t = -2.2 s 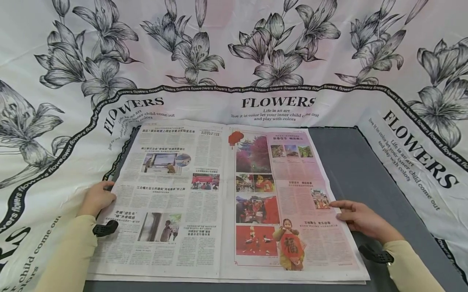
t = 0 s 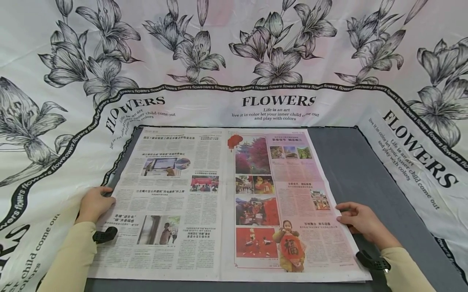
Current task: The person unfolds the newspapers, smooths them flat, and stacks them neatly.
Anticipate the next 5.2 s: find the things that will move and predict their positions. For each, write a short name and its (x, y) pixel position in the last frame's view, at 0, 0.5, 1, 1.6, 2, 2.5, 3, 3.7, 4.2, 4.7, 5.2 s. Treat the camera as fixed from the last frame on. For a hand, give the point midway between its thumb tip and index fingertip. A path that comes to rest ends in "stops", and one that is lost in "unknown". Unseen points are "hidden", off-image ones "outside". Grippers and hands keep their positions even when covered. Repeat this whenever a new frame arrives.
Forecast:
left hand: (116, 194) (117, 195) (118, 194) (117, 194) (120, 192) (120, 193) (172, 174) (223, 185) (222, 184) (208, 182) (160, 181)
right hand: (339, 212) (340, 212) (341, 211) (345, 208) (346, 207) (346, 207) (312, 180) (232, 187) (232, 188) (240, 186) (288, 182)

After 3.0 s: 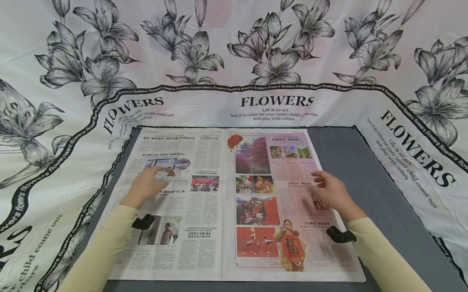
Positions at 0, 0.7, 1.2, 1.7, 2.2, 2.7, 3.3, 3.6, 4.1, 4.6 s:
left hand: (172, 175) (222, 185) (221, 184) (207, 183) (159, 181) (146, 183) (144, 183) (144, 184) (147, 184) (142, 180)
right hand: (311, 180) (232, 187) (231, 188) (240, 186) (287, 182) (307, 182) (308, 182) (308, 182) (311, 182) (306, 183)

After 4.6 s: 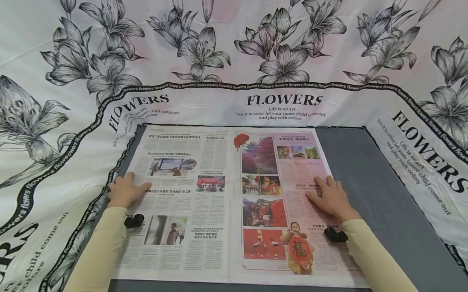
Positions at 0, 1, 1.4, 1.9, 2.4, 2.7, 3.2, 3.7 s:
newspaper with red festive photos: (234, 198) (234, 198) (231, 198) (240, 200) stops
left hand: (146, 178) (143, 176) (132, 174) (139, 176) (146, 173) (197, 171) (240, 190) unknown
right hand: (313, 185) (329, 174) (335, 180) (345, 183) (346, 177) (290, 172) (242, 191) unknown

